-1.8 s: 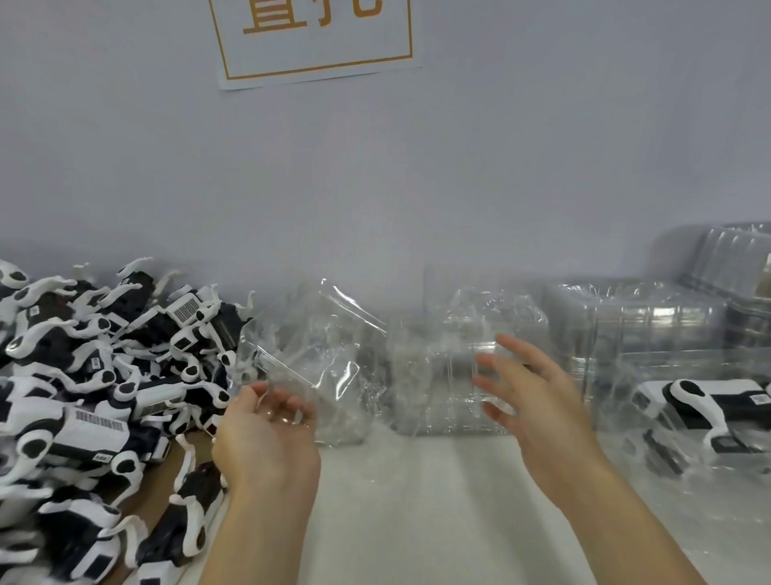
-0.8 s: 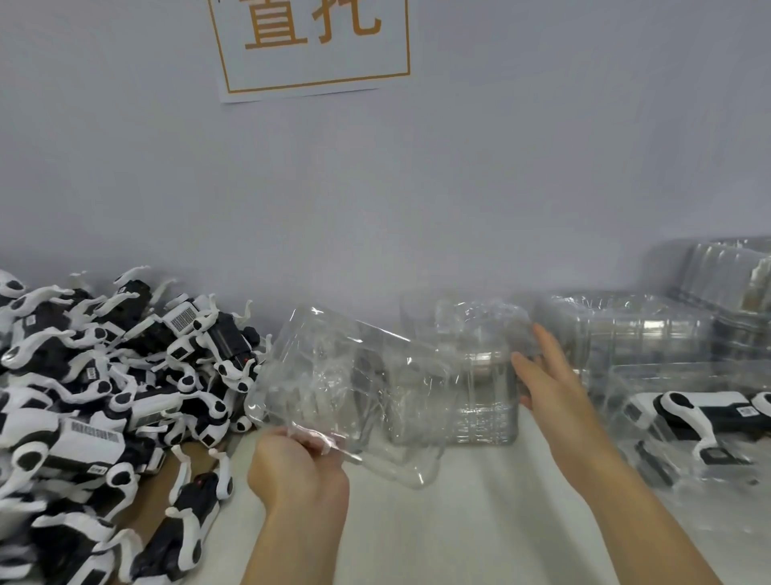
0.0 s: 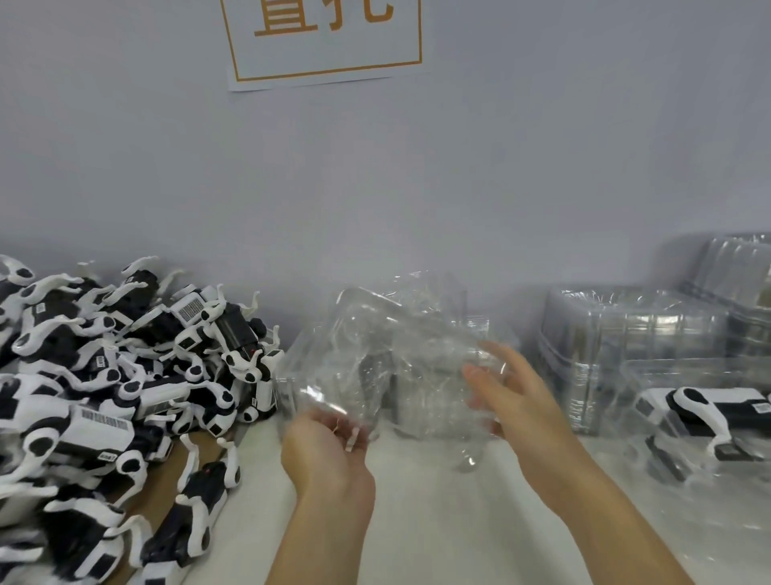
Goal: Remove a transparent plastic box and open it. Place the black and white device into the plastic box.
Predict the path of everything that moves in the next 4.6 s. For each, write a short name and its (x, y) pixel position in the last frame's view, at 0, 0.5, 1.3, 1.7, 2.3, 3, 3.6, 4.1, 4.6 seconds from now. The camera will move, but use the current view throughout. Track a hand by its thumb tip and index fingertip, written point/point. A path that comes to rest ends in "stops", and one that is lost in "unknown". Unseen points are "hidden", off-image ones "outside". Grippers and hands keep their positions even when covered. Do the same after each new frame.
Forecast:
clear plastic tray: (404, 374) (460, 422) (457, 509) stops
black and white robot dog toy: (190, 516) (190, 516) (186, 520) (177, 530) (359, 386) (448, 382) (441, 345) (433, 369) (468, 384)
left hand: (331, 418)/(332, 412) (380, 392)/(377, 399) (268, 445)/(253, 424) (257, 466)/(254, 454) (321, 331)/(358, 324) (393, 335)/(417, 304) (432, 371)/(407, 335) (410, 357)/(400, 356) (387, 363)/(399, 377)
right hand: (463, 363)/(473, 336) (493, 378)/(489, 377) (494, 435)/(496, 430) (491, 436)/(495, 430) (479, 382)/(468, 366) (448, 366)/(439, 338) (474, 335)/(448, 335) (438, 414)/(446, 335) (453, 396)/(455, 368)

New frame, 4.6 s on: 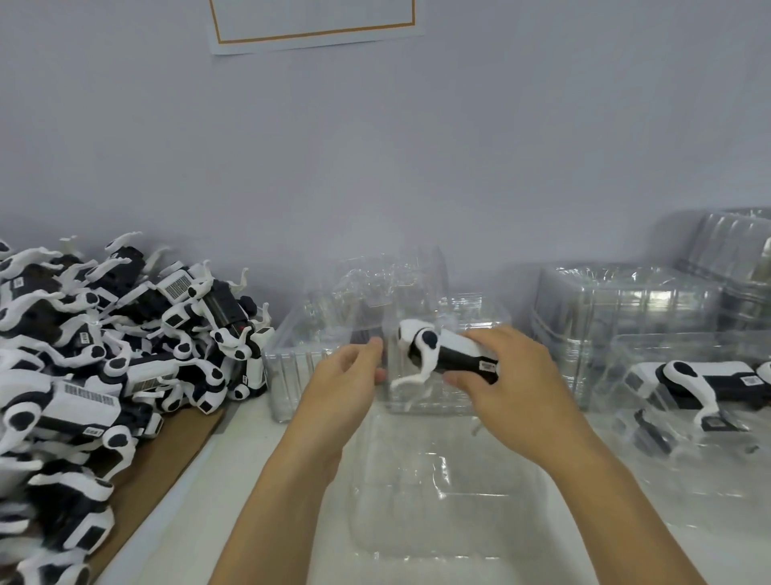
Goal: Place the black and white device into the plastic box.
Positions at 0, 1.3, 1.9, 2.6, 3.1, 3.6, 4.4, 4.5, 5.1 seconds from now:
clear plastic tray: (448, 482) (398, 494) (403, 497) (404, 497) (405, 496) (406, 495) (405, 487) (406, 487) (411, 483)
black and white robot dog toy: (455, 355) (392, 436) (393, 438) (394, 442) (396, 450) (396, 454) (389, 455) (389, 456) (404, 452)
left hand: (376, 338)/(389, 352) (335, 413)/(348, 413) (345, 413)/(358, 419) (347, 413)/(356, 406) (349, 436)/(354, 407) (342, 457)/(356, 412) (349, 459)/(357, 414) (348, 459)/(358, 415) (362, 417)/(357, 410)
right hand: (443, 370)/(445, 342) (384, 451)/(401, 445) (379, 448)/(378, 423) (379, 454)/(377, 423) (378, 456)/(382, 415) (379, 454)/(382, 413) (350, 448)/(359, 439) (347, 446)/(358, 430) (404, 423)/(402, 397)

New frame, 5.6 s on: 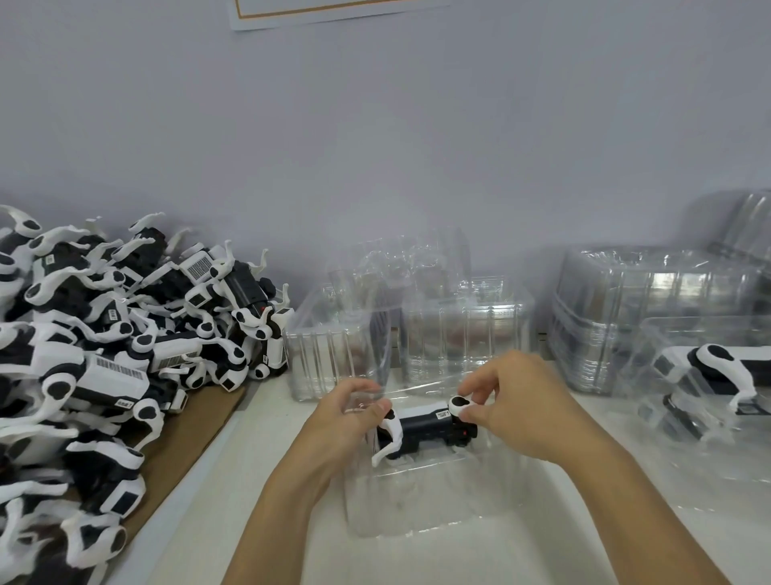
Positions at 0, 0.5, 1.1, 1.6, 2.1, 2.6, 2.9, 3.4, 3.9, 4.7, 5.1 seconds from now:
left hand: (384, 396)/(383, 384) (386, 394)/(382, 384) (384, 388)/(379, 381) (386, 389)/(383, 383) (384, 389)/(383, 380) (381, 397)/(382, 383) (379, 395)/(382, 381) (376, 397)/(383, 380) (375, 398)/(383, 382) (375, 397)/(385, 384) (355, 388)/(379, 388)
right hand: (455, 408)/(456, 395) (456, 402)/(453, 394) (466, 395)/(453, 391) (461, 396)/(448, 388) (420, 371)/(410, 405) (425, 376)/(422, 409) (467, 380)/(432, 387) (470, 422)/(424, 422) (450, 433)/(413, 444) (444, 400)/(410, 401) (399, 395)/(389, 383)

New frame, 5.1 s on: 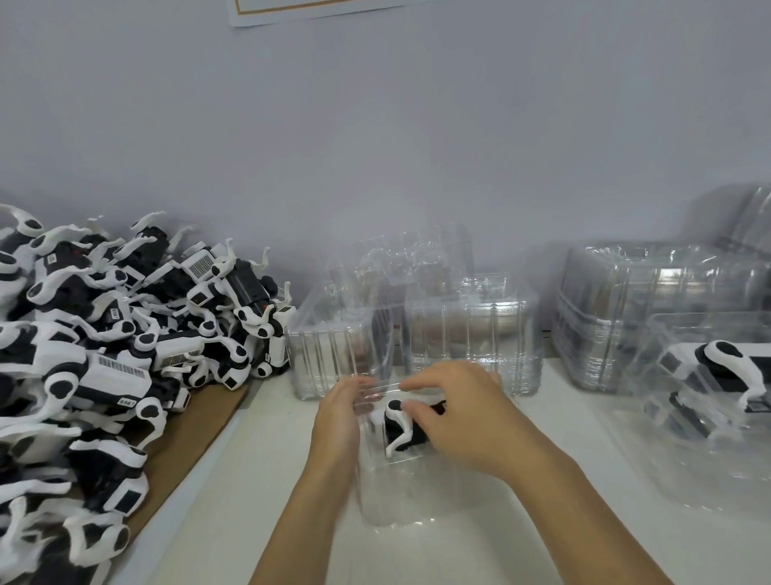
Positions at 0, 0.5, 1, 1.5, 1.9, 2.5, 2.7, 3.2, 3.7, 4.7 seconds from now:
clear plastic tray: (445, 449) (444, 450) (443, 445) (438, 443) (437, 433) (438, 435) (440, 439) (454, 416) (351, 309) (358, 312)
black and white robot dog toy: (430, 422) (429, 422) (432, 418) (431, 419) (432, 412) (436, 415) (435, 417) (439, 397) (370, 302) (371, 303)
left hand: (358, 386)/(382, 386) (368, 385)/(389, 385) (370, 390)/(368, 381) (389, 417)/(364, 372) (386, 388)/(370, 343) (472, 467)/(440, 384) (467, 480)/(443, 389) (460, 441)/(444, 377) (326, 302)/(374, 303) (323, 305)/(386, 311)
right hand: (402, 393)/(392, 382) (373, 414)/(365, 429) (476, 375)/(481, 378) (479, 379)/(486, 382) (490, 387)/(489, 377) (486, 385)/(485, 382) (479, 378)/(482, 383) (537, 334)/(515, 358) (438, 333)/(432, 319) (395, 351)/(398, 331)

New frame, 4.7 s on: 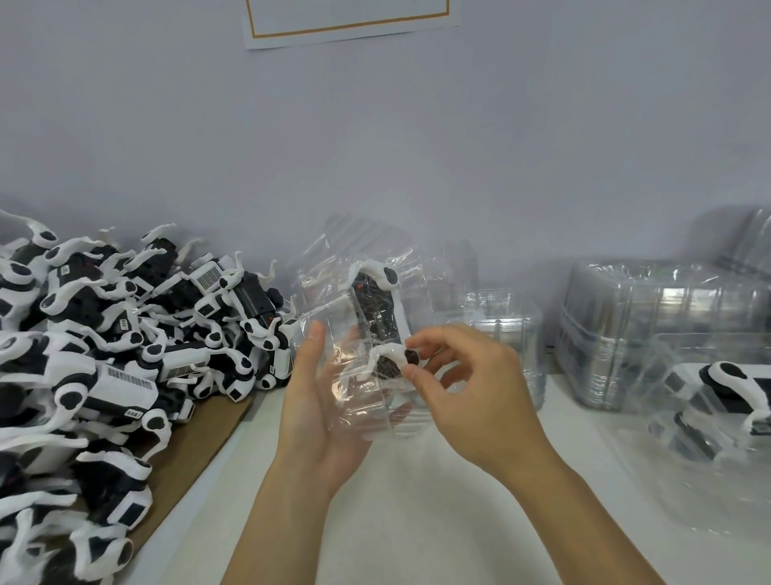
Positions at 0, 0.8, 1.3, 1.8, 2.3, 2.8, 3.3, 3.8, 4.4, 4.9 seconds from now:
clear plastic tray: (365, 328) (407, 351) (415, 357) (417, 357) (450, 367) (470, 387) (497, 370) (517, 359) outside outside
black and white robot dog toy: (378, 320) (421, 343) (428, 346) (431, 346) (435, 354) (470, 377) (489, 352) (512, 334) outside (760, 323)
left hand: (331, 321)/(392, 326) (376, 333)/(401, 329) (391, 342)/(411, 339) (394, 348)/(408, 337) (455, 395)/(429, 354) (503, 454)/(466, 365) (447, 344)/(397, 311) (435, 331)/(440, 352) (638, 284)/(662, 317) (650, 290)/(617, 317)
right hand: (401, 367)/(405, 347) (446, 317)/(449, 289) (448, 320)/(451, 301) (451, 322)/(456, 308) (543, 321)/(530, 315) (494, 344)/(516, 329) (526, 312)/(551, 283) (577, 282)/(595, 266) outside outside

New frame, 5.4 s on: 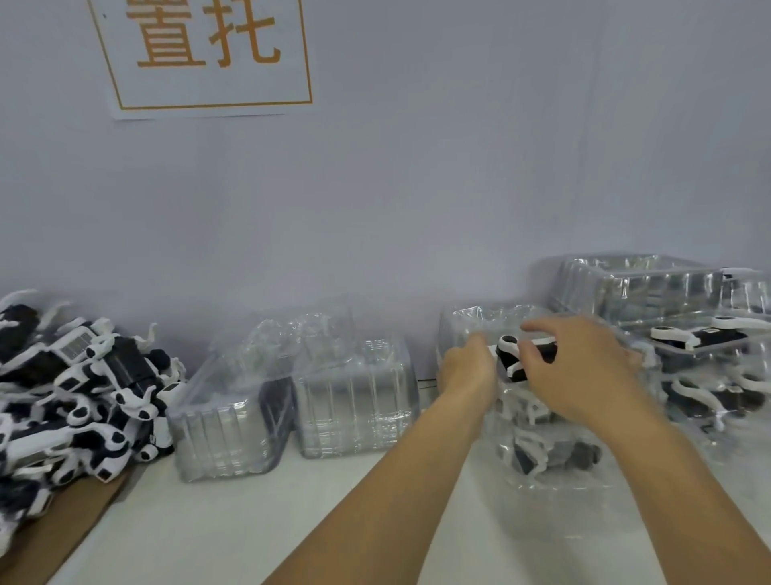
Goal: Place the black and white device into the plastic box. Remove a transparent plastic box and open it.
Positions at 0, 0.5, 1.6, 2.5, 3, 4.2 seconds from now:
clear plastic tray: (560, 376) (581, 369) (554, 367) (582, 368) (545, 362) (545, 362)
black and white robot dog toy: (536, 355) (550, 349) (548, 339) (580, 348) (552, 346) (552, 346)
clear plastic tray: (289, 338) (289, 338) (294, 334) (299, 331) (306, 315) (245, 327)
left hand: (475, 337)/(486, 353) (502, 331)/(496, 345) (296, 342)/(283, 321) (305, 343)/(310, 346) (309, 334)/(317, 340) (264, 381)/(254, 382)
right hand: (520, 337)/(516, 323) (526, 333)/(514, 326) (478, 335)/(466, 330) (501, 363)/(493, 342) (472, 347)/(468, 320) (330, 403)/(331, 383)

